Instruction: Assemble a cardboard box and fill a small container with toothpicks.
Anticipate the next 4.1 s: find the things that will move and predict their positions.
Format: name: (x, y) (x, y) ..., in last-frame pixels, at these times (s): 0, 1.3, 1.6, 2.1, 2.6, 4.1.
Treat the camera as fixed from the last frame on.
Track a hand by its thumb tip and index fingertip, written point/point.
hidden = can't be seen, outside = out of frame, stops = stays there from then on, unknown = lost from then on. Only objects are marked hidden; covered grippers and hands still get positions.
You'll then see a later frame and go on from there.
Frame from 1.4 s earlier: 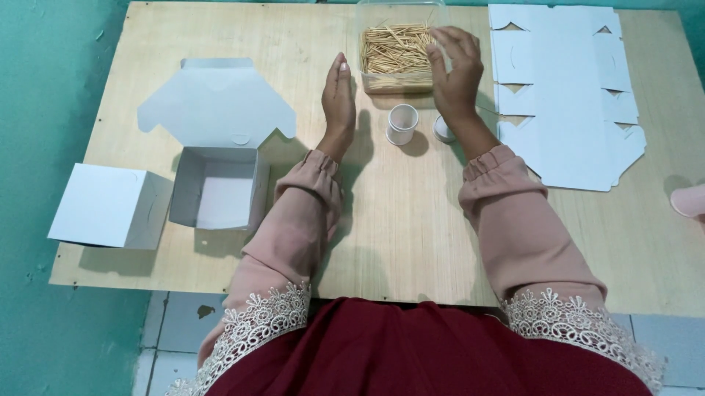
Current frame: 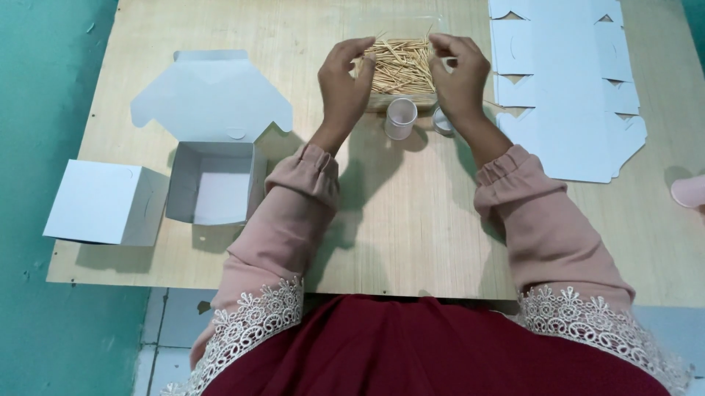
small bunch of toothpicks: hidden (403, 85) (400, 88) (407, 85) (407, 73) (411, 68)
left hand: (371, 54)/(374, 40) (397, 83)/(401, 89) (399, 89)/(400, 86) (385, 86)/(395, 96) (392, 80)/(399, 91) (421, 73)/(407, 25)
right hand: (431, 54)/(430, 35) (413, 86)/(410, 89) (410, 91)/(404, 90) (419, 91)/(411, 81) (407, 65)/(412, 51) (417, 43)/(424, 17)

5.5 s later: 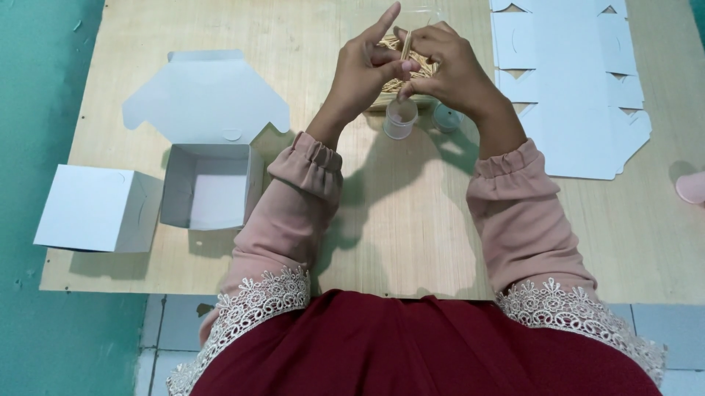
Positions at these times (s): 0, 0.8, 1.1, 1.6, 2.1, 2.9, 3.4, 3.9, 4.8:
small clear cylindrical container: (400, 119) (400, 119) (400, 119) (400, 119) (400, 132) (403, 143) stops
small bunch of toothpicks: (405, 57) (401, 105) (399, 114) (403, 115) (402, 125) (400, 142) stops
left hand: (415, 67)/(397, 6) (392, 107)/(394, 87) (392, 123)/(398, 120) (391, 121)/(398, 121) (385, 127)/(396, 130) (379, 75)/(392, 80) (391, 73)/(388, 76) (389, 81)/(394, 82) (385, 46)/(387, 40)
right hand: (393, 96)/(403, 66) (409, 100)/(403, 98) (405, 115)/(397, 109) (411, 118)/(398, 106) (420, 135)/(412, 132) (420, 85)/(414, 81) (418, 77)/(418, 82) (412, 86)/(405, 85) (406, 71)/(401, 60)

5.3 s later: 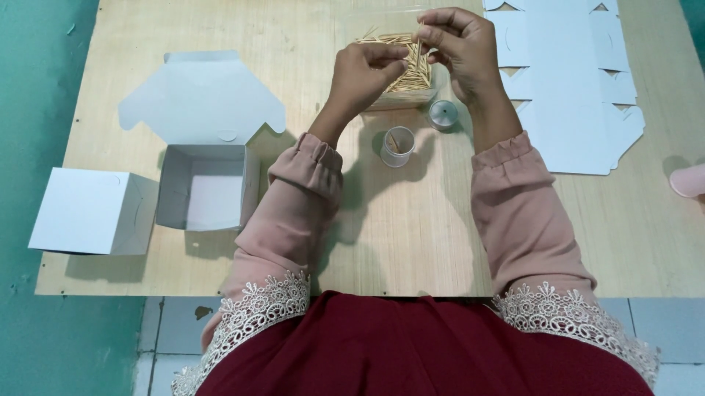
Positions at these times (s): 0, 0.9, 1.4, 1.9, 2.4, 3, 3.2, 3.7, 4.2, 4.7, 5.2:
small bunch of toothpicks: (419, 55) (411, 75) (402, 128) (399, 132) hidden hidden hidden hidden hidden hidden hidden
left hand: (403, 64)/(408, 54) (406, 86)/(411, 92) (387, 129)/(393, 117) (380, 137)/(387, 134) (378, 72)/(382, 71) (384, 69)/(384, 73) (391, 75)/(382, 74) (405, 64)/(395, 46) (409, 62)/(406, 66) stops
right hand: (418, 30)/(421, 20) (409, 58)/(414, 46) (403, 119)/(401, 116) (409, 135)/(400, 133) (404, 72)/(404, 70) (414, 73)/(415, 75) (414, 78)/(400, 81) (395, 39)/(400, 39) (399, 45)/(404, 44) (406, 28)/(408, 2) (403, 35)/(400, 24)

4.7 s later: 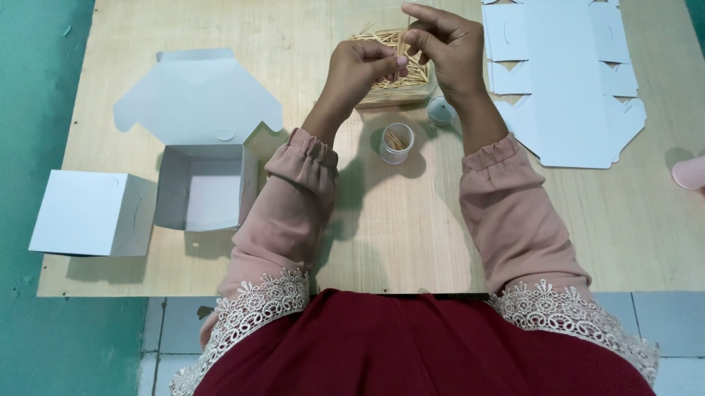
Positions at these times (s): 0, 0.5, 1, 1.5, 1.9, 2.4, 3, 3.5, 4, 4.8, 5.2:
small bunch of toothpicks: (401, 53) (398, 57) (399, 105) (396, 131) (399, 135) hidden hidden hidden hidden hidden hidden
left hand: (408, 61)/(404, 71) (408, 61)/(406, 69) (407, 112)/(401, 104) (380, 128)/(390, 123) (370, 115)/(381, 110) (369, 74)/(382, 84) (381, 72)/(381, 74) (383, 67)/(379, 73) (393, 36)/(385, 9) (395, 31)/outside (405, 37)/(403, 31)
right hand: (404, 31)/(405, 5) (401, 38)/(397, 27) (409, 91)/(405, 86) (402, 129)/(397, 126) (402, 130)/(400, 131) (404, 69)/(403, 67) (413, 77)/(418, 77) (409, 83)/(403, 82) (401, 50)/(401, 53) (399, 39)/(402, 37) (399, 25)/(403, 21)

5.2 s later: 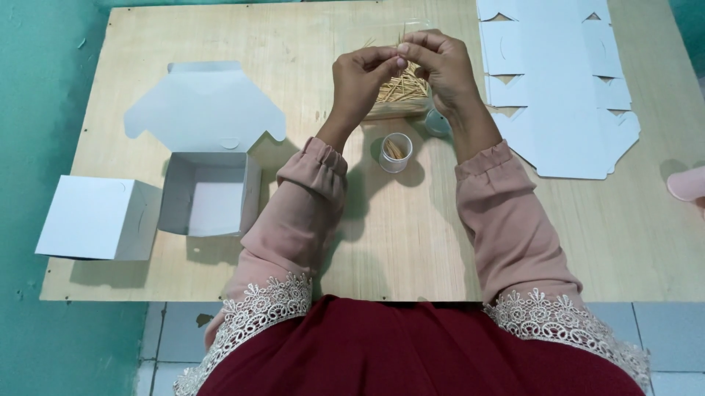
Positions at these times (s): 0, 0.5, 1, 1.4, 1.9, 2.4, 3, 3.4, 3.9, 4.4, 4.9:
small bunch of toothpicks: (399, 53) (404, 59) (405, 69) (404, 112) (398, 141) hidden hidden hidden hidden hidden hidden
small bunch of toothpicks: hidden hidden hidden hidden hidden hidden hidden hidden (397, 64) (395, 53) (397, 49)
left hand: (404, 60)/(403, 54) (410, 60)/(410, 60) (412, 73)/(408, 73) (409, 120)/(403, 114) (384, 140)/(395, 134) (383, 88)/(388, 88) (385, 89)/(390, 100) (386, 90)/(396, 97) (391, 49)/(383, 26) (400, 54)/(377, 8) (395, 45)/(395, 45)
right hand: (399, 49)/(402, 45) (406, 39)/(405, 29) (403, 52)/(407, 43) (410, 103)/(411, 95) (406, 140)/(401, 136) (401, 98)/(403, 91) (410, 96)/(404, 95) (412, 95)/(405, 93) (399, 75)/(402, 74) (395, 62)/(394, 63) (391, 59)/(392, 60)

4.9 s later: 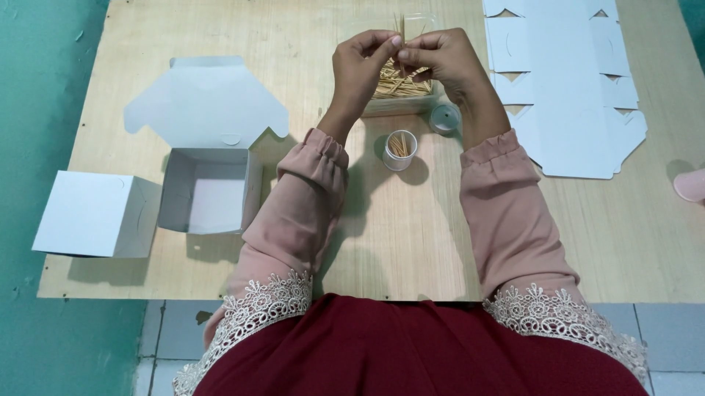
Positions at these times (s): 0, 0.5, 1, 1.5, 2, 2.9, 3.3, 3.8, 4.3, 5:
small bunch of toothpicks: (401, 44) (395, 42) (392, 41) (390, 43) (399, 48) (405, 58) (409, 59) (417, 57) (419, 60) (404, 136)
left hand: (400, 40)/(400, 40) (390, 29)/(391, 25) (400, 37)/(400, 42) (397, 37)/(396, 50) (403, 48)/(404, 51) (411, 67)/(409, 65) (410, 63)/(409, 60) (400, 75)/(396, 50) (422, 66)/(419, 71) (394, 143)/(402, 135)
right hand: (395, 54)/(396, 55) (391, 56)/(392, 59) (390, 64)/(393, 66) (390, 83)/outside (394, 79)/(391, 10) (403, 49)/(406, 45) (407, 45)/(411, 41) (424, 35)/(428, 32) (418, 38)/(422, 15) (407, 122)/(405, 122)

